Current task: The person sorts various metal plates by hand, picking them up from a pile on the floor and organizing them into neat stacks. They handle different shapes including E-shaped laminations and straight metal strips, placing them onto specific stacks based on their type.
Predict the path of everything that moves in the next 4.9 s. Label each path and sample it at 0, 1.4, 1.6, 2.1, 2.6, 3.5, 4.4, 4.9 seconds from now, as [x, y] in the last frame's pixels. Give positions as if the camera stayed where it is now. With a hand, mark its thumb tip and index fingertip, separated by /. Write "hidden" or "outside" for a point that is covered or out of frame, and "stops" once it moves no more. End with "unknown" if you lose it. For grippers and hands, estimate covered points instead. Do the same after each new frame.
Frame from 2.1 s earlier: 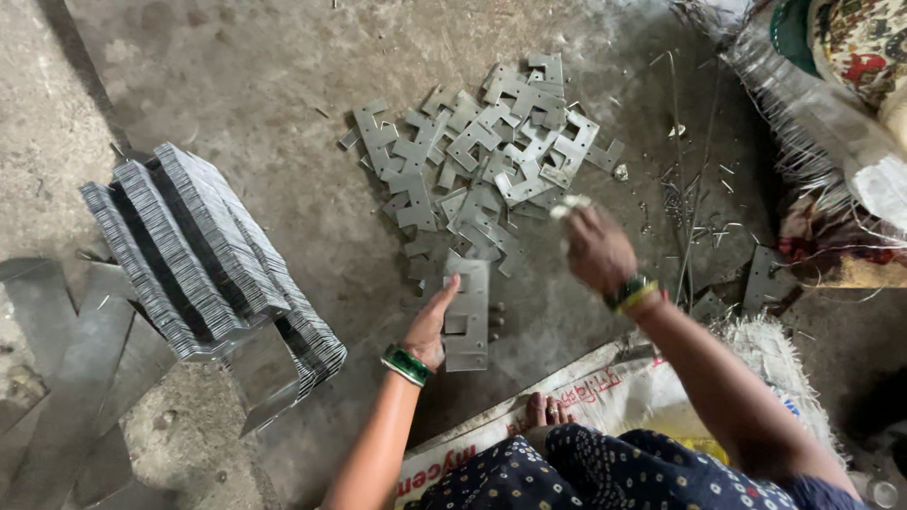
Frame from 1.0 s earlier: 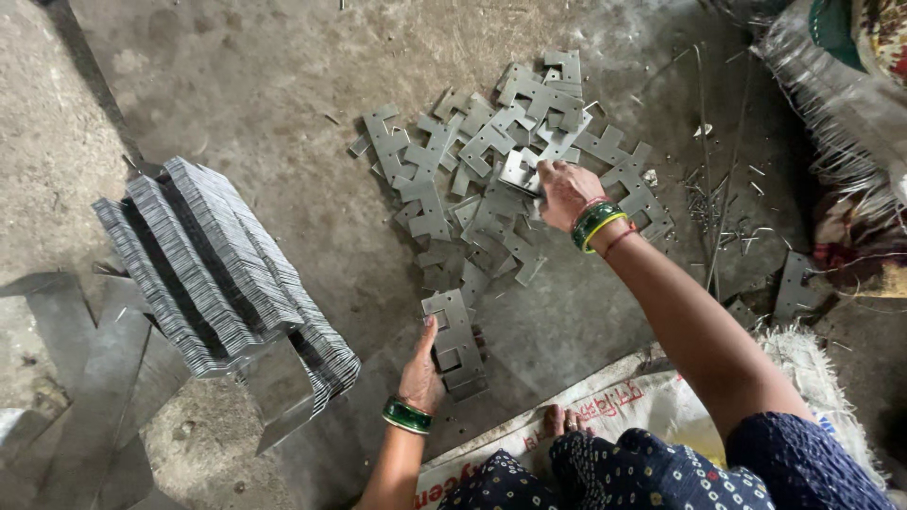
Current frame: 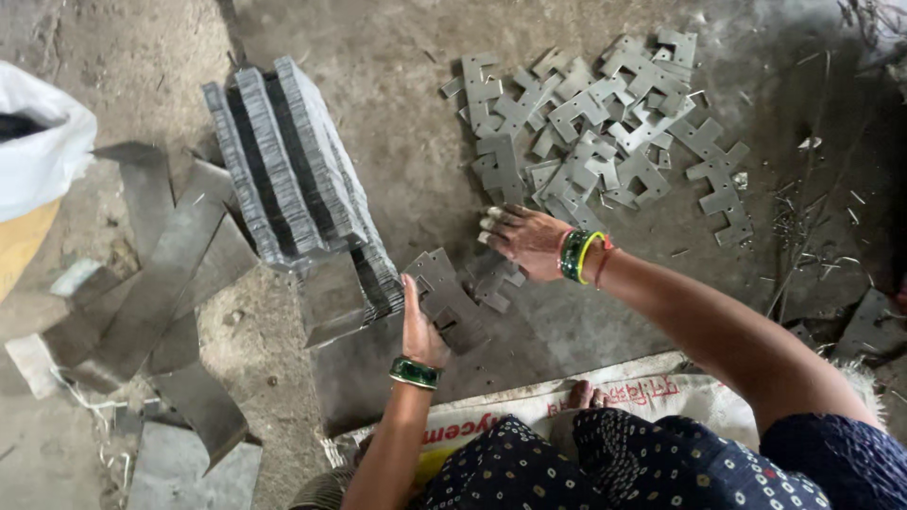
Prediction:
bundle of E-shaped metal plates: [446, 300] [456, 323] [456, 318] [471, 312] [478, 300] [468, 300] [450, 296] [447, 304]
left hand: [402, 279]/[439, 270] [420, 288]/[431, 281] [438, 288]/[440, 278] [455, 288]/[465, 283] [455, 272]/[469, 265] [447, 279]/[475, 278] [406, 269]/[443, 263] [403, 284]/[444, 273]
right hand: [527, 257]/[488, 232] [529, 281]/[502, 264] [532, 285]/[510, 263] [558, 216]/[545, 184] [569, 209]/[556, 207] [478, 192]/[509, 150] [494, 221]/[507, 181] [484, 218]/[494, 194]

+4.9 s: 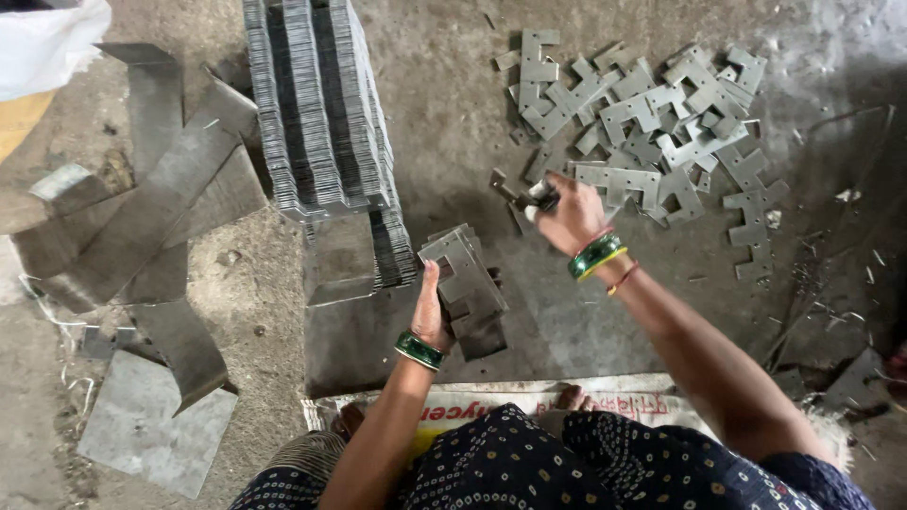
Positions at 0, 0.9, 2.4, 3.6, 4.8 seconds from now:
bundle of E-shaped metal plates: [466, 288] [481, 298] [492, 305] [485, 308] [551, 320]
left hand: [426, 258]/[468, 255] [483, 284]/[490, 277] [482, 290]/[497, 282] [462, 285]/[487, 286] [540, 328]/[547, 312]
right hand: [526, 206]/[541, 183] [597, 248]/[601, 233] [578, 239]/[610, 197] [553, 261]/[539, 244] [568, 351]/[592, 298]

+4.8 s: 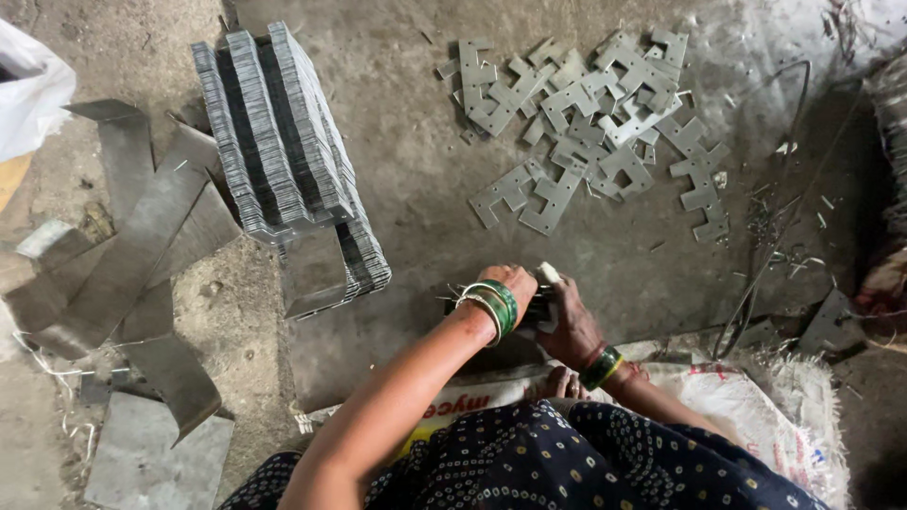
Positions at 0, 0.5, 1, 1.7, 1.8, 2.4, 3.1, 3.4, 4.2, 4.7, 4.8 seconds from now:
bundle of E-shaped metal plates: [522, 303] [496, 281] [524, 294] [521, 273] [482, 260] [299, 237] stops
bundle of E-shaped metal plates: hidden hidden hidden hidden hidden hidden hidden hidden hidden [520, 234] [524, 265]
heap of loose E-shaped metal plates: [585, 120] [585, 120] [585, 120] [585, 120] [585, 120] [585, 120] [584, 108] [583, 109] [554, 189] [573, 203] [573, 203]
left hand: [506, 309]/[511, 294] [445, 256]/[460, 246] [495, 274]/[495, 248] [499, 288]/[500, 256] [467, 284]/[458, 243] [320, 261]/[322, 208] [516, 124]/[485, 90] [519, 99]/[467, 44] [496, 154]/[483, 134] [502, 218]/[504, 213] [500, 226]/[501, 219]
right hand: [534, 327]/[546, 272] [518, 304]/[539, 254] [537, 313]/[555, 260] [546, 311]/[569, 260] [539, 311]/[567, 263] [551, 308]/[566, 269] [651, 94]/[670, 64] [634, 59]/[659, 26] [593, 200]/[610, 161] [548, 256]/[545, 238] [556, 270]/[553, 252]

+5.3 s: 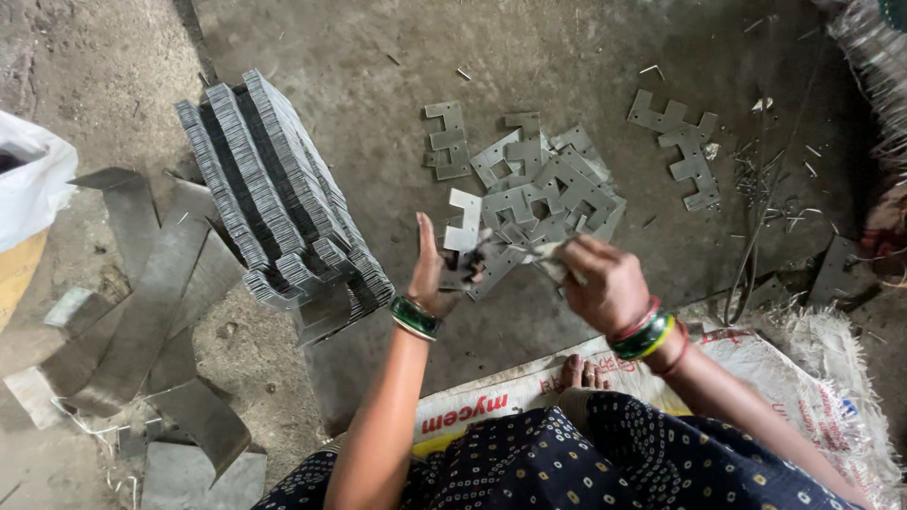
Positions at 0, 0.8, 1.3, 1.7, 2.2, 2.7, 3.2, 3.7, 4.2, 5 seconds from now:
bundle of E-shaped metal plates: [462, 241] [472, 265] [461, 259] [459, 268] [484, 276] [483, 276] [493, 269] [491, 267] [483, 276] [472, 275]
left hand: [418, 216]/[482, 229] [485, 261]/[484, 256] [469, 251]/[476, 244] [466, 267]/[466, 258] [493, 267]/[494, 261] [473, 260]/[480, 256] [502, 280]/[502, 263] [504, 276]/[504, 261] [461, 258]/[481, 254] [442, 245]/[486, 253]
right hand: [554, 263]/[548, 250] [580, 194]/[594, 162] [533, 203]/[521, 170] [516, 207]/[525, 160] [588, 188]/[573, 159] [556, 219]/[551, 197] [598, 241]/[638, 206] [611, 235]/[612, 216] [557, 270]/[568, 229] [597, 213]/[565, 203]

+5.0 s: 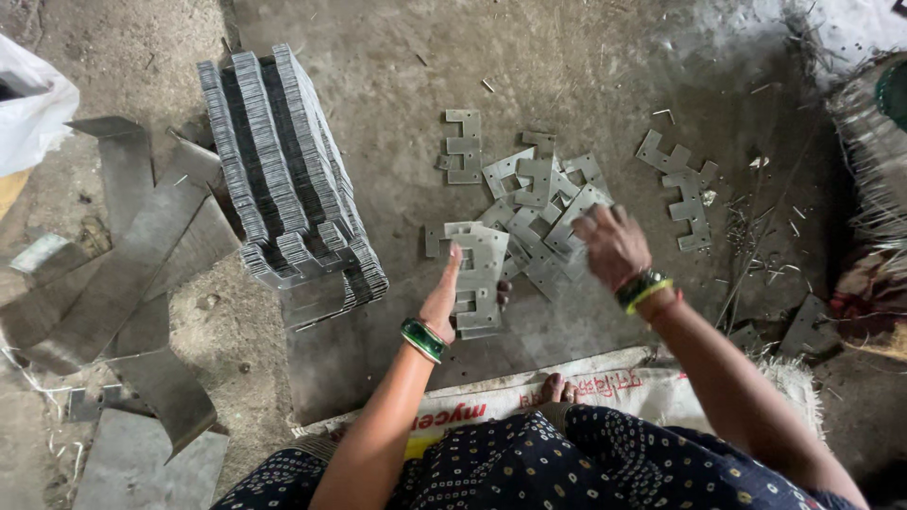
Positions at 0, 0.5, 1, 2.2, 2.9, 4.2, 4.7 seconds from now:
bundle of E-shaped metal plates: [476, 279] [453, 275] [447, 267] [441, 254] [449, 264] [454, 271] [443, 276]
left hand: [453, 246]/[492, 261] [450, 265]/[465, 264] [442, 254]/[448, 246] [417, 230]/[447, 231] [418, 237]/[457, 240] [456, 266]/[463, 259] [423, 258]/[451, 260]
right hand: [603, 238]/[572, 224] [605, 218]/[597, 191] [496, 290]/[478, 270] [502, 179]/[510, 156] [531, 223]/[520, 212] [582, 244]/[582, 223] [497, 243]/[488, 215]

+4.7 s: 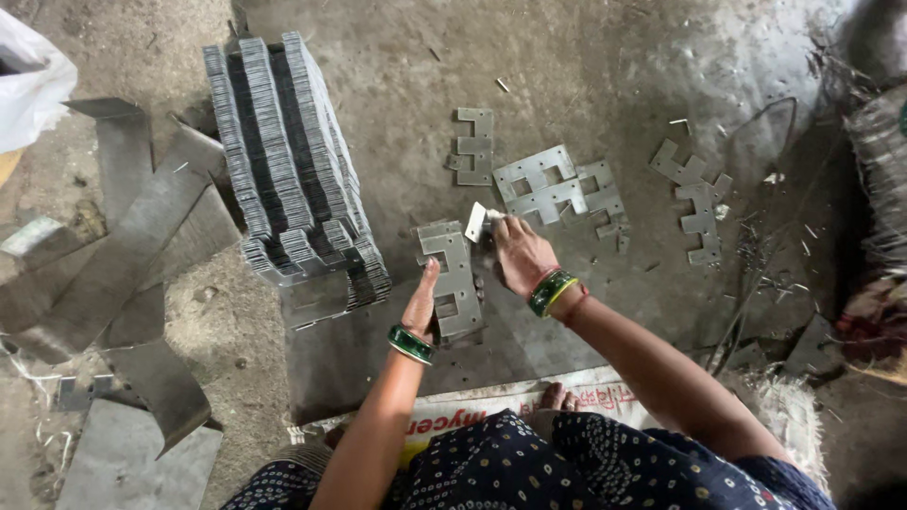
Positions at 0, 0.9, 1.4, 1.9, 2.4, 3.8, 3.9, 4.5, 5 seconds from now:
bundle of E-shaped metal plates: [449, 280] [437, 273] [462, 268] [473, 263] [458, 264] [445, 282] [443, 270] [467, 292] [470, 279]
E-shaped metal plate: [690, 171] [690, 171] [690, 171] [690, 171] [690, 171] [690, 171] [690, 171] [688, 164] [536, 290]
E-shaped metal plate: [701, 225] [701, 225] [701, 225] [701, 225] [701, 225] [701, 225] [701, 225] [672, 204] [640, 179]
left hand: [430, 262]/[458, 265] [410, 265]/[447, 262] [435, 260]/[474, 257] [431, 242]/[473, 242] [420, 253]/[461, 246] [417, 278]/[439, 273] [412, 277]/[438, 264] [428, 280]/[452, 271] [444, 278]/[479, 268]
right hand: [507, 250]/[498, 221] [523, 247]/[525, 216] [599, 199]/[630, 170] [551, 230]/[551, 195] [554, 236]/[562, 208] [458, 135]/[495, 101] [470, 135]/[495, 101] [679, 158]/[697, 114] [637, 189]/[644, 167]

